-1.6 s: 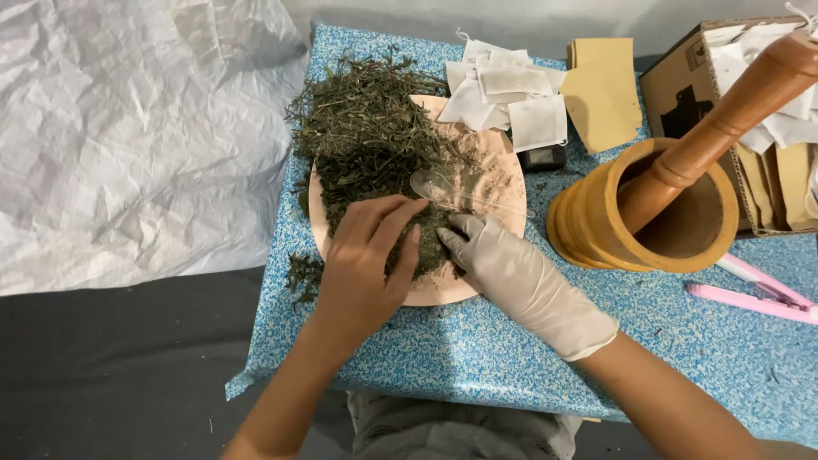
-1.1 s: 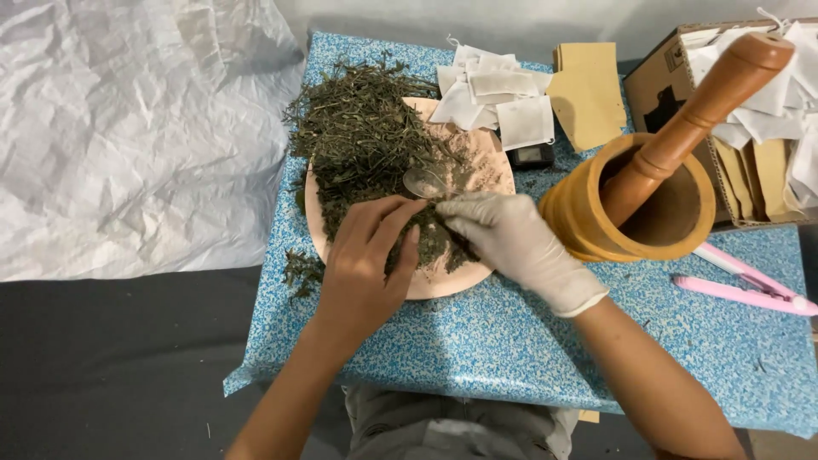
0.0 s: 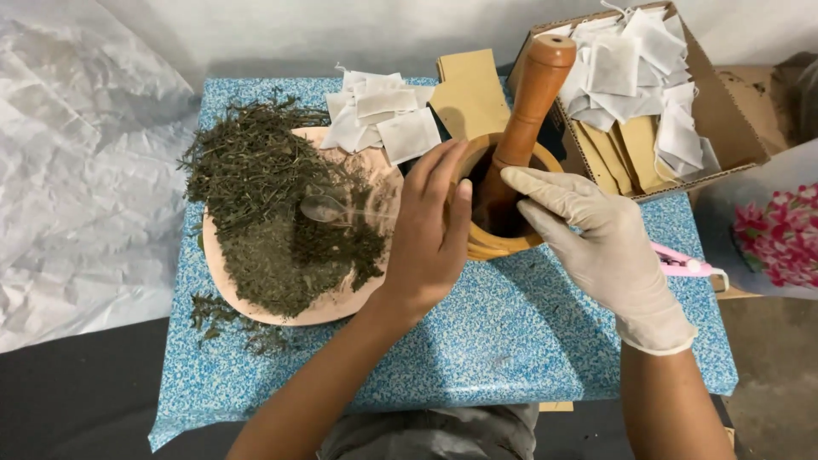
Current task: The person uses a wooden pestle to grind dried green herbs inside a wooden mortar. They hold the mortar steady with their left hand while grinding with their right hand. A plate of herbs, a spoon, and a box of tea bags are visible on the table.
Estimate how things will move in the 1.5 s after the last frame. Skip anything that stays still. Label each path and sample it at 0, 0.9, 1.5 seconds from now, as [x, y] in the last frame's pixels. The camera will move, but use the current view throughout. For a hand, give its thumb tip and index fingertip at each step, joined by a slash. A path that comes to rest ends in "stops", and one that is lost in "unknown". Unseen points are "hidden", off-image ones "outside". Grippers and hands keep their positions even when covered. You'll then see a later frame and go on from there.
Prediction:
wooden pestle: [524, 128] [524, 128] [569, 210]
wooden mortar: [501, 199] [501, 199] [491, 218]
left hand: [466, 187]/[468, 144] [316, 155]/[330, 131] [511, 271]/[439, 165]
right hand: [523, 212]/[512, 173] [496, 126]/[497, 118] [635, 174]/[586, 190]

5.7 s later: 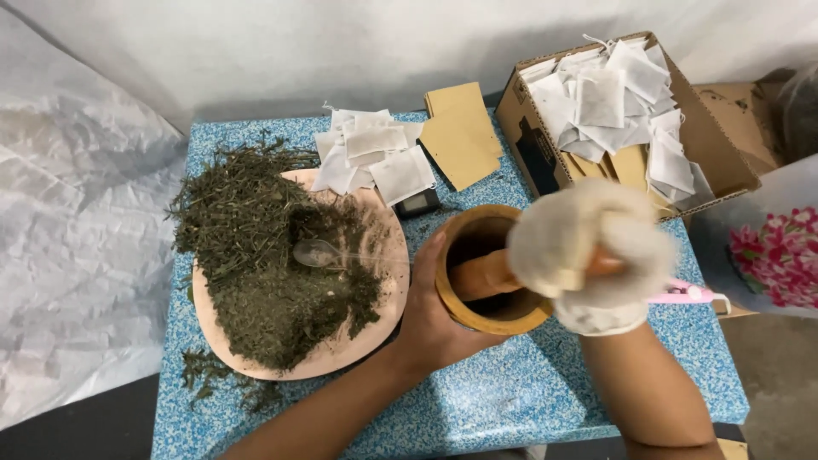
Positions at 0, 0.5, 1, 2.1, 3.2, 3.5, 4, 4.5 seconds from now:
wooden pestle: [537, 268] [531, 278] [565, 284] [553, 246] [537, 245] [548, 243] [544, 235] [539, 229]
wooden mortar: [495, 271] [492, 273] [496, 272] [498, 252] [492, 252] stops
left hand: [521, 326]/[441, 241] [519, 329]/[442, 241] [518, 326]/[447, 238] [523, 303]/[442, 224] [520, 299]/[436, 230] stops
right hand: [575, 263]/[572, 255] [564, 271]/[572, 287] [596, 312]/[629, 293] [559, 237]/[561, 250] [542, 213]/[541, 240] [552, 198]/[555, 236] [553, 206]/[560, 240] [561, 187]/[561, 218]

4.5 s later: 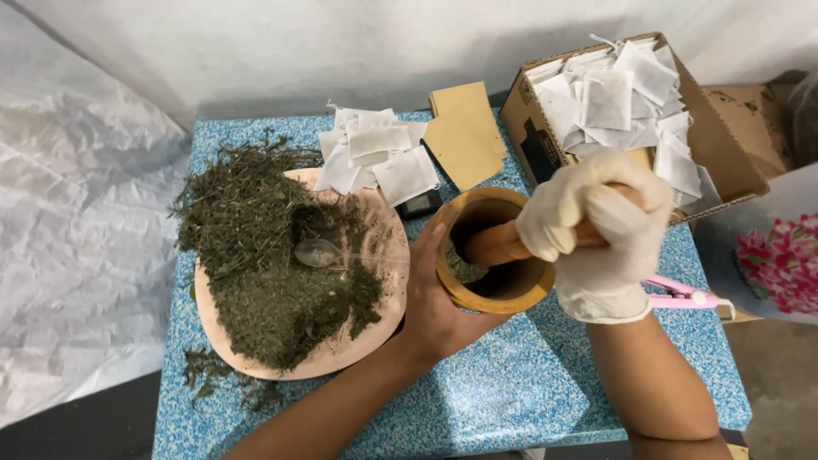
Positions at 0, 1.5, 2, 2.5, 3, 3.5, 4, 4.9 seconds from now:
wooden pestle: [543, 233] [546, 226] [544, 226] [530, 244] [561, 280] [572, 252] [538, 245] [556, 239]
left hand: [519, 299]/[443, 231] [521, 301]/[445, 228] [522, 299]/[442, 230] [525, 301]/[443, 230] [524, 304]/[447, 235] [532, 289]/[435, 226] [539, 282]/[444, 220] [533, 288]/[441, 221]
right hand: [566, 191]/[566, 221] [562, 234]/[569, 231] [560, 237]/[564, 245] [557, 262]/[566, 258] [618, 244]/[593, 268] [602, 212]/[578, 238] [575, 202]/[543, 231] [593, 209]/[551, 234]

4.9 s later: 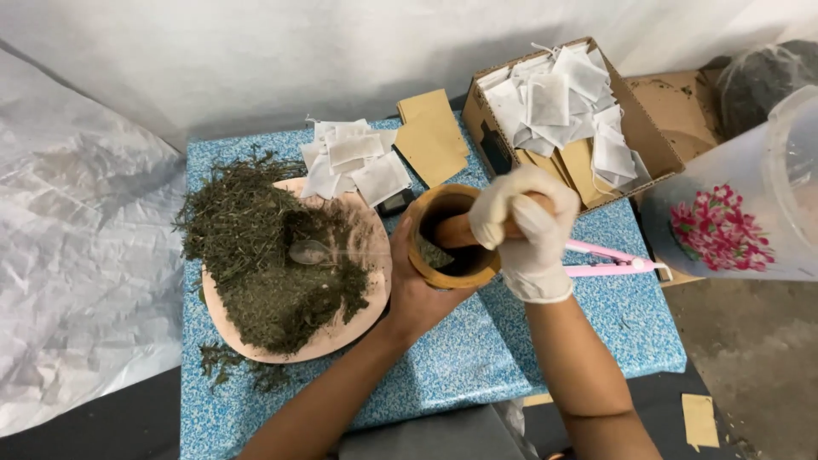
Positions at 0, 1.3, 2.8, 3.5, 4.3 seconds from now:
right hand: [510, 198]/[486, 219] [504, 203]/[479, 217] [502, 166]/[484, 193] [515, 196]/[484, 214] [529, 178]/[503, 202]

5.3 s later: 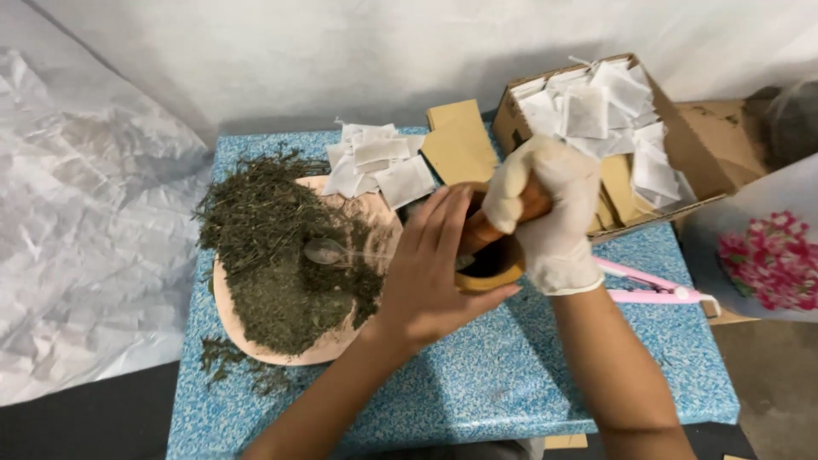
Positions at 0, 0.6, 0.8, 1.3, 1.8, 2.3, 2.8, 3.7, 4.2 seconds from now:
wooden pestle: [501, 215] [523, 249] [530, 267] [529, 277] [528, 265] [521, 269] [534, 237] [532, 246] [522, 256]
wooden mortar: [476, 239] [490, 278] [484, 278] [484, 278] [485, 276] [482, 277] [493, 262] [492, 260] [485, 262]
left hand: [518, 290]/[471, 191] [515, 347]/[493, 207] [517, 347]/[489, 213] [521, 346]/[478, 215] [518, 345]/[485, 221] [512, 340]/[493, 218] [521, 321]/[496, 208] [514, 322]/[490, 212] [515, 327]/[484, 205]
right hand: [541, 148]/[505, 187] [551, 217]/[542, 242] [595, 237]/[562, 267] [581, 257]/[548, 287] [541, 264]/[550, 268] [542, 228]/[525, 258] [601, 192]/[554, 214] [561, 196]/[534, 227] [549, 214]/[517, 238]

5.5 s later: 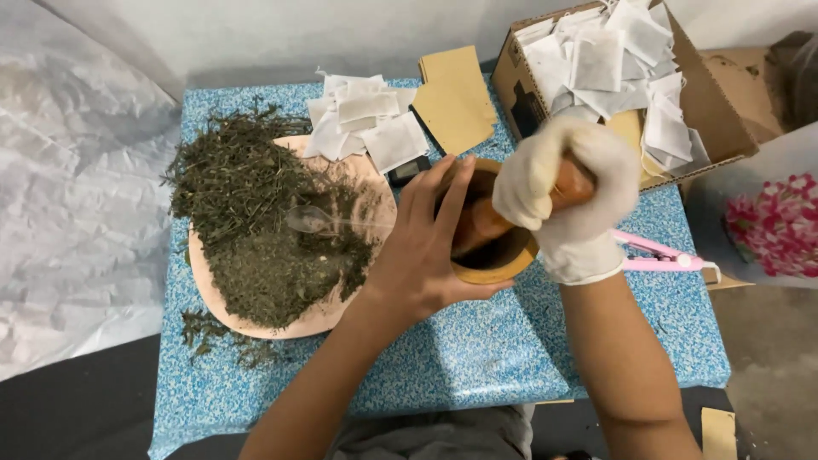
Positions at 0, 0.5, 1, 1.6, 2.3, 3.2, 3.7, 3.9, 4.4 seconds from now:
wooden pestle: [521, 204] [522, 205] [529, 216] [537, 222] [535, 223] [536, 224] [537, 224] [534, 221] [512, 192]
right hand: [570, 140]/[543, 195] [558, 153]/[528, 206] [550, 214]/[555, 221] [624, 183]/[571, 221] [619, 183]/[573, 223] [611, 193]/[571, 230] [628, 199]/[573, 228] [627, 191]/[579, 224] [542, 91]/[529, 133]

